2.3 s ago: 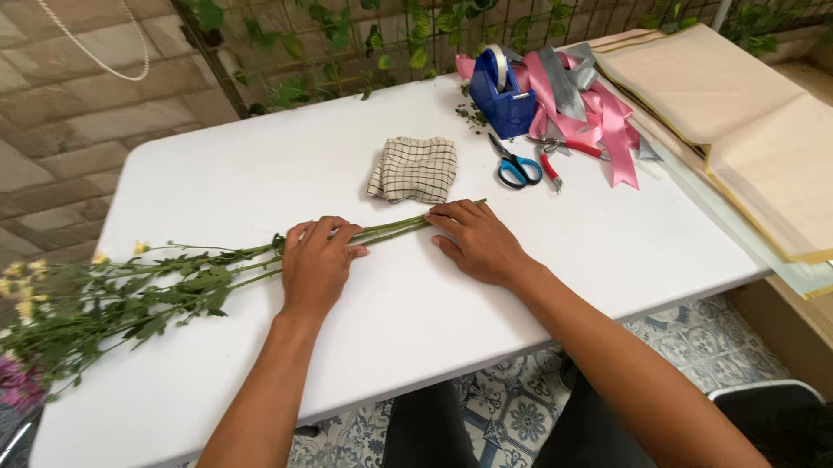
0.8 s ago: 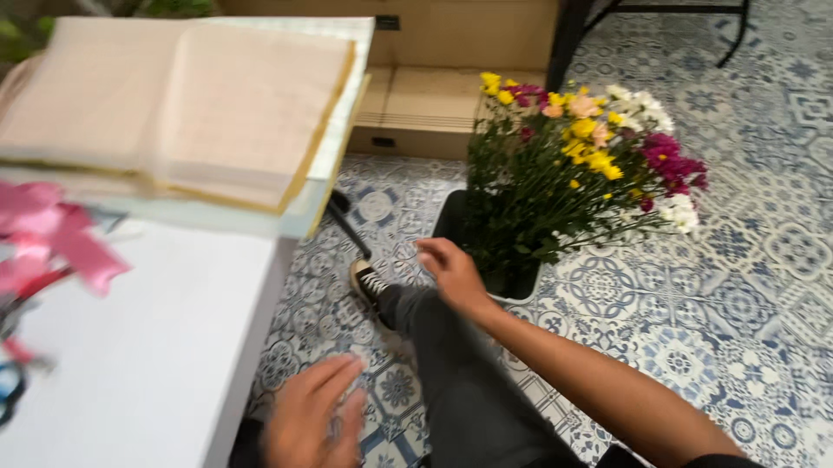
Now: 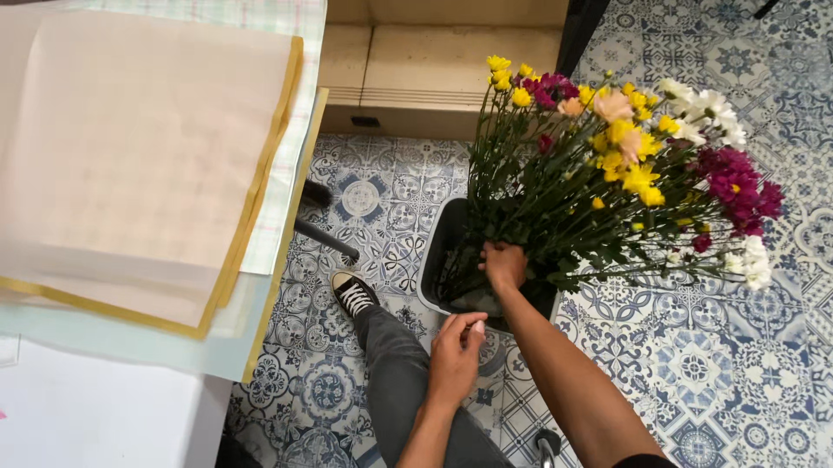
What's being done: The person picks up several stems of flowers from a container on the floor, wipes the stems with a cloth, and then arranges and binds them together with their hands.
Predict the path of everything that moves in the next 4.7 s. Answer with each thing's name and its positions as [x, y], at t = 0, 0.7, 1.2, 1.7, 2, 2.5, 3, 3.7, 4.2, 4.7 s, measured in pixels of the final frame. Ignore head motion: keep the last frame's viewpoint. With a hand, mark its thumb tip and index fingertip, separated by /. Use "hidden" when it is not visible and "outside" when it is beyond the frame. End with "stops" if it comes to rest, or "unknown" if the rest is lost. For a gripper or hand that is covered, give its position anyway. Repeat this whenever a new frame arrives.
peach flower stem: [566, 182] [638, 209] [405, 223] [188, 450] [395, 334] [390, 323] outside hidden hidden hidden
left hand: [477, 325]/[487, 316] [453, 322]/[457, 308] [430, 365]/[406, 308] outside/[328, 445] [397, 429]/[403, 398] [375, 434]/[387, 416] outside outside outside unknown
right hand: [486, 244]/[481, 254] [496, 250]/[491, 241] [459, 307]/[459, 299] [406, 370]/[403, 356] [451, 336]/[446, 320] [450, 320]/[454, 319] [324, 413]/[295, 394] outside outside outside

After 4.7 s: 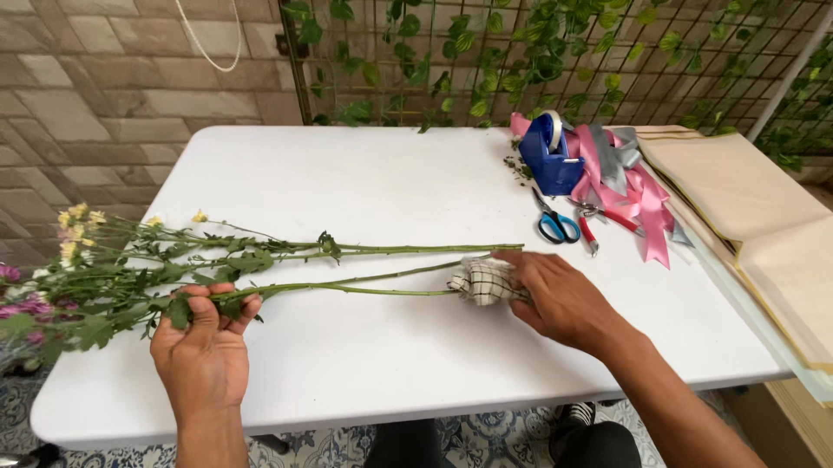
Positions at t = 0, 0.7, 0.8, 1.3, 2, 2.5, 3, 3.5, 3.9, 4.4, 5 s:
checked cloth: [487, 281] [485, 300] [485, 301] [489, 319] [479, 196] [483, 201] stops
peach flower stem: [169, 304] [196, 295] [209, 300] [176, 305] [241, 296] [229, 278] [253, 217] [299, 234] [307, 234] [306, 195] [309, 213]
left hand: [199, 295]/[207, 297] [335, 308]/[322, 288] [334, 307]/[333, 301] [255, 302]/[250, 303] [314, 285]/[318, 284] [316, 265]/[327, 263] [277, 211]/[296, 231] [402, 235]/[405, 229] [395, 242]/[398, 243] [384, 215]/[393, 216] [384, 231]/[384, 229]
right hand: [511, 306]/[512, 281] [478, 339]/[468, 305] [480, 335]/[472, 307] [524, 325]/[504, 299] [476, 230]/[470, 209] [468, 267]/[457, 262] [482, 226]/[476, 222] [484, 230]/[479, 227] [524, 240]/[518, 232] stops

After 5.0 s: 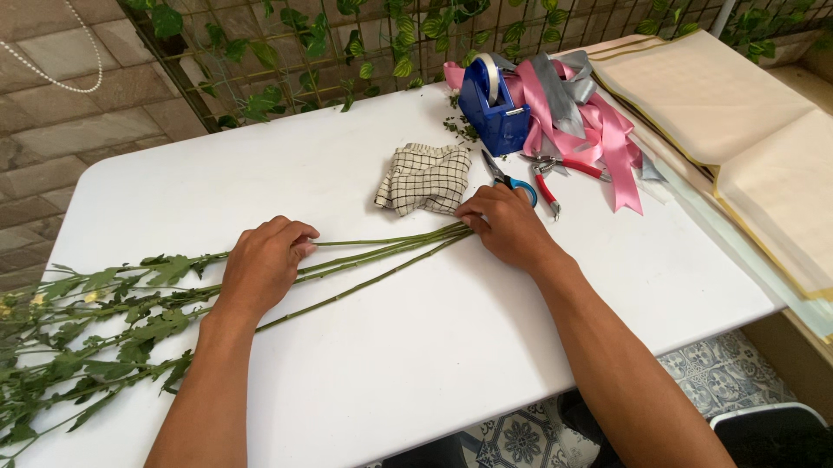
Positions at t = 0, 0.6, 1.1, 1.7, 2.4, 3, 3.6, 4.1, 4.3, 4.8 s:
peach flower stem: [195, 261] [196, 266] [199, 264] [202, 266] [210, 263] [409, 232] stops
purple flower stem: [182, 358] [182, 358] [182, 358] [186, 352] [188, 352] [354, 254] stops
left hand: [310, 246]/[311, 241] [309, 248]/[313, 251] [316, 248]/[318, 238] [353, 291]/[352, 286] [356, 289]/[356, 275] [373, 265]/[377, 257] [708, 446]/[714, 440] outside outside outside
right hand: [467, 219]/[460, 214] [470, 223]/[460, 218] [477, 214]/[463, 211] [464, 241]/[456, 235] [477, 221]/[462, 216] [605, 290]/[583, 279] [781, 388]/[771, 373] outside outside outside

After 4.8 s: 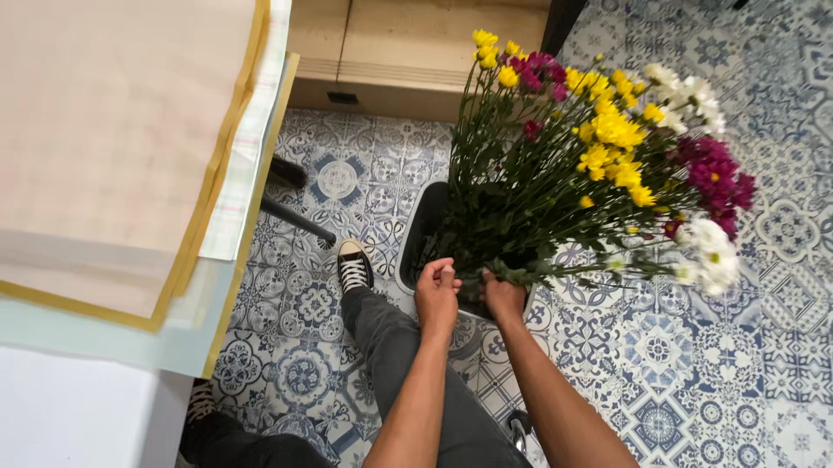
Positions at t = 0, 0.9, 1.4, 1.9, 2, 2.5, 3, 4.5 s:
white flower stem: [605, 270] [657, 232] [628, 241] outside hidden hidden hidden hidden
left hand: [447, 268]/[451, 262] [427, 273]/[431, 266] [446, 279]/[445, 267] outside outside unknown
right hand: [483, 267]/[482, 287] [490, 252]/[486, 246] [486, 259]/[485, 252] [391, 390]/[395, 367] outside/[301, 465] unknown

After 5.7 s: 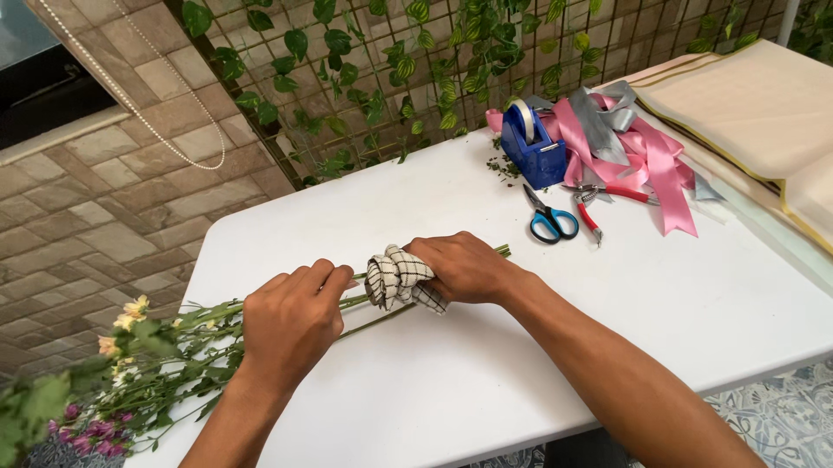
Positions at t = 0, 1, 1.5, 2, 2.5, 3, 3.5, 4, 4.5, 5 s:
checked cloth: [401, 278] [424, 243] [432, 197] [402, 260] [476, 178] [461, 216] stops
white flower stem: [182, 325] [178, 285] [195, 306] [188, 317] [152, 316] [224, 356] [262, 372] [277, 404] [278, 390] [281, 389]
left hand: [321, 278]/[342, 280] [266, 271]/[277, 259] [292, 284]/[312, 271] [281, 289]/[309, 283] [181, 301]/[200, 302] [305, 338]/[335, 324] [365, 325]/[374, 325] [378, 337]/[380, 337] [393, 328]/[393, 326] [395, 329]/[397, 316]
right hand: [414, 278]/[416, 265] [442, 245]/[429, 232] [461, 220]/[448, 176] [423, 266]/[412, 244] [482, 200]/[487, 176] [478, 203]/[481, 180] [468, 234]/[467, 234] [460, 273]/[456, 274] [458, 276]/[455, 278] [451, 273]/[451, 266]

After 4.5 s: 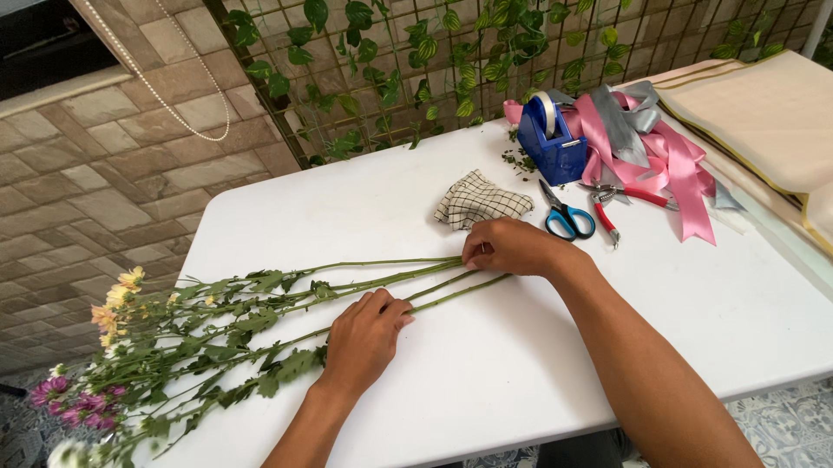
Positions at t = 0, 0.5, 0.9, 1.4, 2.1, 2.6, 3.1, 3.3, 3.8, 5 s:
purple flower stem: [267, 350] [267, 350] [228, 384] [251, 383] [271, 364] stops
left hand: [403, 314]/[403, 312] [406, 315]/[408, 303] [405, 325]/[407, 320] [405, 341]/[409, 336] [409, 298]/[412, 280] [426, 299]/[428, 301] [434, 299]/[437, 299] [429, 286]/[432, 281] [424, 275]/[431, 265] [436, 300]/[441, 299]
right hand: [473, 266]/[469, 268] [466, 262]/[466, 255] [478, 285]/[478, 276] [541, 288]/[531, 279] [532, 259]/[529, 250] [542, 257]/[533, 251] [539, 281]/[533, 277] [539, 282]/[531, 278] [541, 284]/[533, 274] [557, 279]/[549, 270]

